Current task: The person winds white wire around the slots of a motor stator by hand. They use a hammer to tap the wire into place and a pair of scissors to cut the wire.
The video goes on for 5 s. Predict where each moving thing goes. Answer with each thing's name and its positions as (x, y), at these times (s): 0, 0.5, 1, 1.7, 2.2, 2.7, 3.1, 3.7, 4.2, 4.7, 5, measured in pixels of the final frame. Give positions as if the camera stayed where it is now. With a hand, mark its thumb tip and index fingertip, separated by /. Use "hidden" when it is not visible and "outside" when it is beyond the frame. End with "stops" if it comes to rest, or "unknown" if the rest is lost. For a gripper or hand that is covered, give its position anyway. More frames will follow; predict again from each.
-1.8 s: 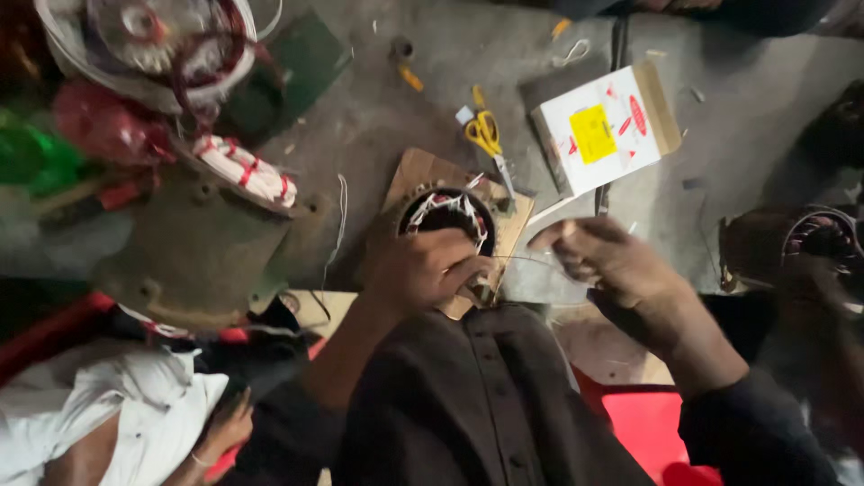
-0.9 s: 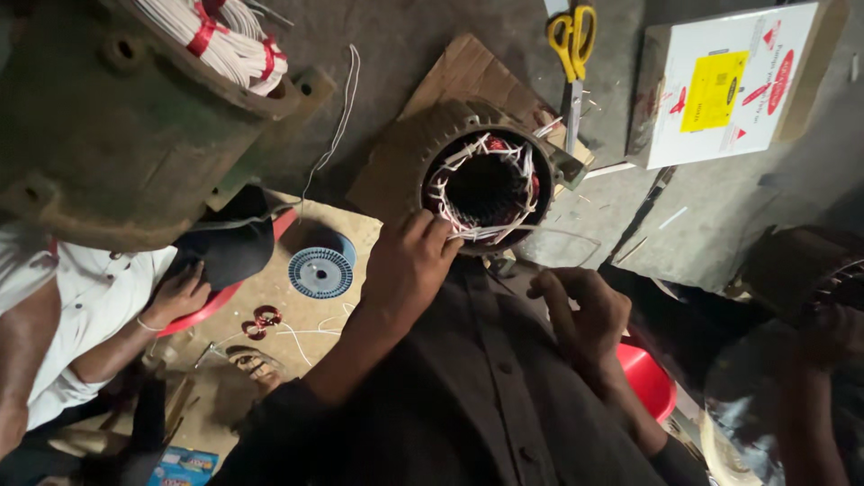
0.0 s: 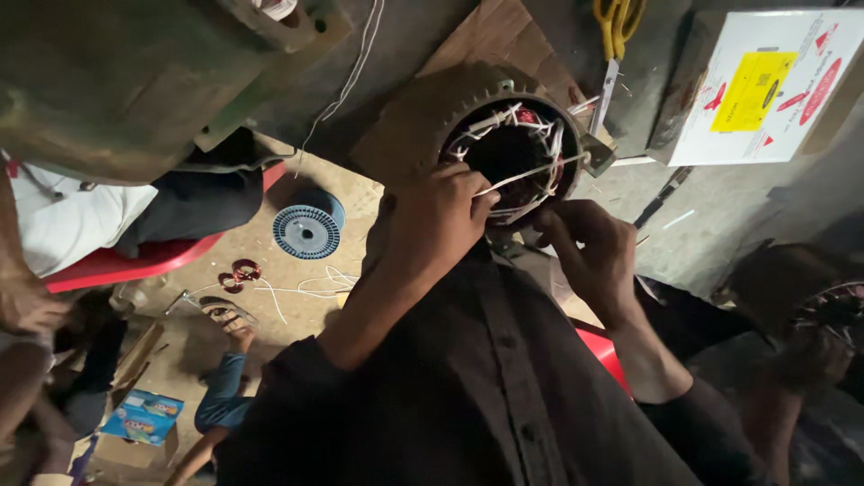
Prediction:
white lacing wire: (527, 173) (524, 162) (512, 153) (485, 205) (462, 199) (457, 211) (459, 212) (491, 176) (482, 181) (460, 217) (461, 231)
left hand: (496, 194)/(482, 193) (489, 192)/(472, 194) (485, 186)/(470, 188) (460, 206)/(450, 201) (430, 209)/(426, 204) (415, 221)/(411, 213) (406, 225)/(403, 220) (447, 197)/(444, 189) (437, 243)/(431, 216) (385, 255)/(403, 249) (366, 267)/(390, 249)
right hand: (544, 217)/(550, 213) (524, 238)/(526, 225) (521, 234)/(523, 223) (516, 245)/(509, 213) (515, 240)/(507, 210) (512, 234)/(508, 221) (509, 228)/(505, 216) (534, 230)/(532, 228) (530, 221)/(525, 217) (516, 227)/(511, 217) (522, 222)/(519, 214)

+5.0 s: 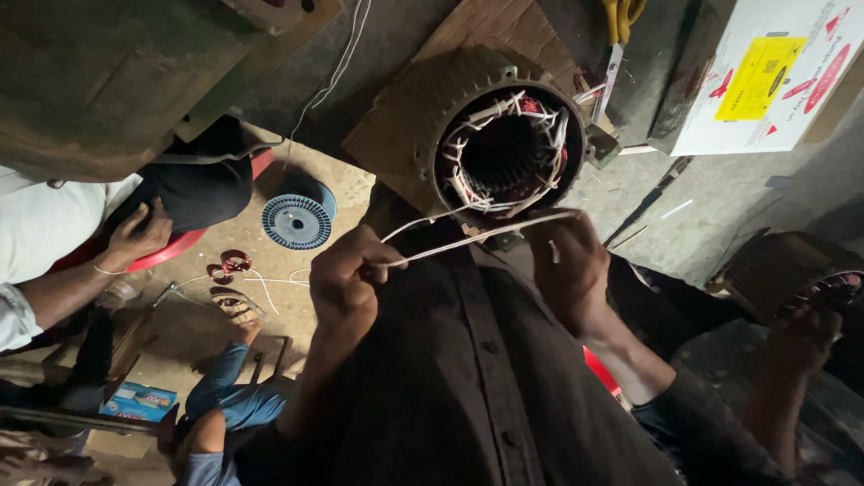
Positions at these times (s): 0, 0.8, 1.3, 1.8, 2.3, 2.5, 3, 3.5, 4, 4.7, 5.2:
yellow-handled scissors: (617, 43) (617, 43) (617, 43) (617, 43) (617, 43) (617, 43) (617, 43) (617, 43) (617, 43) (617, 43) (597, 59)
white lacing wire: (473, 239) (429, 245) (463, 254) (468, 187) (462, 159) (462, 163) (438, 211) (451, 227) (443, 225) (450, 245) (481, 247)
left hand: (374, 277)/(398, 258) (325, 254)/(371, 252) (377, 233)/(380, 217) (391, 229)/(386, 195) (396, 230)/(392, 199) (393, 229)/(387, 198) (355, 237)/(363, 227) (373, 235)/(380, 230) (399, 235)/(403, 224) (435, 235)/(428, 221) (500, 265)/(489, 240)
right hand: (535, 229)/(531, 222) (526, 243)/(521, 221) (546, 244)/(540, 234) (561, 227)/(562, 218) (537, 210)/(539, 202) (539, 211)/(540, 203) (531, 235)/(529, 226) (528, 231)/(522, 229) (556, 221)/(553, 214) (606, 92)/(615, 73) (588, 94)/(605, 75)

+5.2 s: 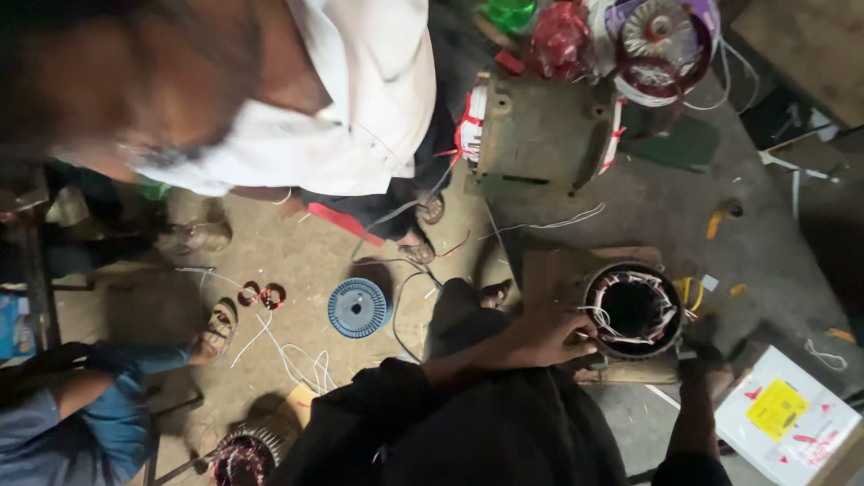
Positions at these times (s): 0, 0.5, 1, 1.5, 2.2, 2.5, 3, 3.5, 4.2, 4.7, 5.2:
yellow-handled scissors: (689, 308) (616, 243) (524, 239) (513, 233) (604, 203) (669, 181) stops
white lacing wire: (603, 319) (592, 304) (592, 304) (592, 304) (592, 304) (592, 304) (602, 313) (647, 330) (647, 330) (620, 313) (681, 347)
left hand: (595, 352)/(594, 335) (505, 309)/(499, 305) (563, 328)/(558, 326) (551, 330)/(547, 324) (402, 193)/(387, 182) (391, 163)/(373, 149) (594, 333)/(610, 310) (637, 317)/(627, 314) (642, 331)/(623, 348) (611, 354)/(591, 359) (680, 333)/(687, 323)
right hand: (676, 322)/(688, 321) (643, 243)/(645, 230) (544, 292)/(527, 295) (535, 285)/(513, 290) (460, 260)/(436, 269) (530, 346)/(531, 320) (579, 337)/(586, 321) (678, 336)/(685, 332) (646, 339)/(633, 332) (758, 381)/(758, 383) (695, 367)/(676, 382)

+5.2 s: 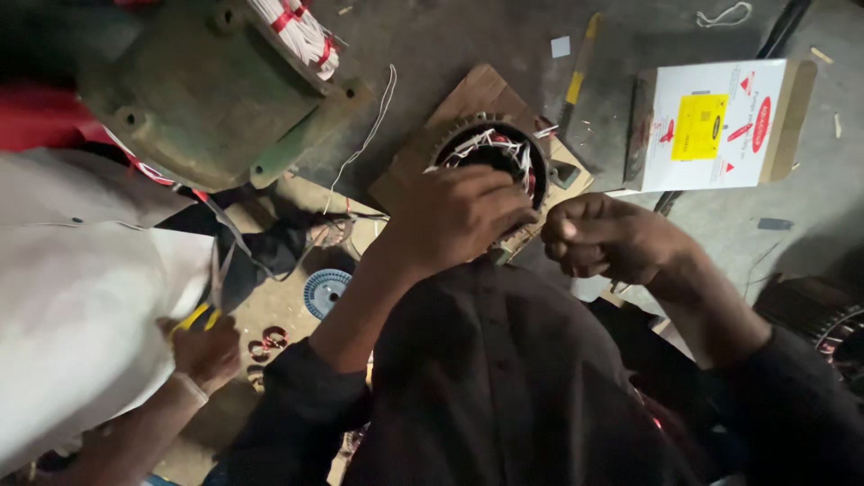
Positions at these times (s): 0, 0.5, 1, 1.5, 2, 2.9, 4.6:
white lacing wire: (537, 223) (511, 212) (509, 193) (516, 185) (513, 184) (492, 207) (495, 235)
left hand: (523, 216)/(524, 198) (471, 232)/(449, 197) (469, 207)/(466, 204) (469, 193)/(466, 198) (472, 194)/(468, 200) (467, 212)/(460, 210) (197, 62)/(201, 59)
right hand: (568, 222)/(563, 246) (543, 263)/(535, 254) (538, 263)/(539, 258) (537, 243)/(530, 239) (533, 241)/(529, 238) (510, 258)/(514, 238) (491, 259)/(509, 241)

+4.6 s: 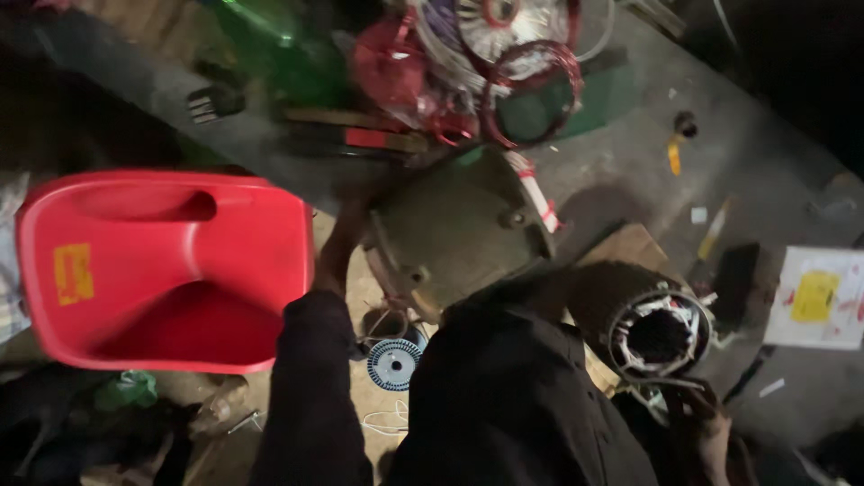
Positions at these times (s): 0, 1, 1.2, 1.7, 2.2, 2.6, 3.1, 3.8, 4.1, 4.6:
white lacing wire: (655, 381) hidden hidden (654, 358) (651, 358) (629, 347) (646, 354) (655, 339) (669, 343) (643, 318)
left hand: (393, 193)/(391, 188) (353, 228)/(346, 219) (340, 221)/(340, 212) (421, 172)/(433, 152) outside outside/(855, 390) (611, 343)/(594, 327) (612, 368)/(595, 372) (616, 372)/(611, 360) (626, 391)/(629, 379)
right hand: (645, 398)/(667, 387) (642, 309)/(646, 302) (657, 337)/(654, 329) (651, 385)/(654, 368) (634, 379)/(641, 368) (620, 372)/(621, 363) (670, 368)/(669, 341) (690, 260)/(685, 253) (677, 308)/(659, 300) (661, 302)/(664, 299)

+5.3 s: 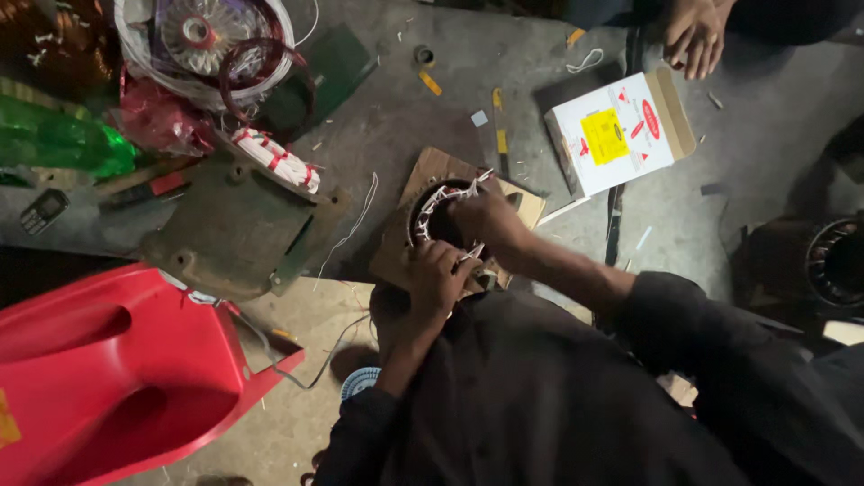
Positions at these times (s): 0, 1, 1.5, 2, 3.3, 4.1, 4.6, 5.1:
white lacing wire: (466, 254) (488, 245) (522, 262) (506, 250) (506, 222) (483, 201) (479, 208) (429, 240)
left hand: (475, 263)/(459, 251) (486, 227)/(470, 190) (492, 250)/(499, 243) (476, 202)/(479, 198) (485, 202)/(488, 194) (469, 192)/(463, 153) (466, 201)/(461, 157) (396, 231)/(409, 205)
right hand: (460, 227)/(465, 231) (543, 247)/(545, 245) (575, 311)/(588, 280) (543, 312)/(538, 303) (484, 294)/(482, 293) (475, 283)/(481, 293) (476, 270)/(478, 271) (468, 289)/(466, 280)

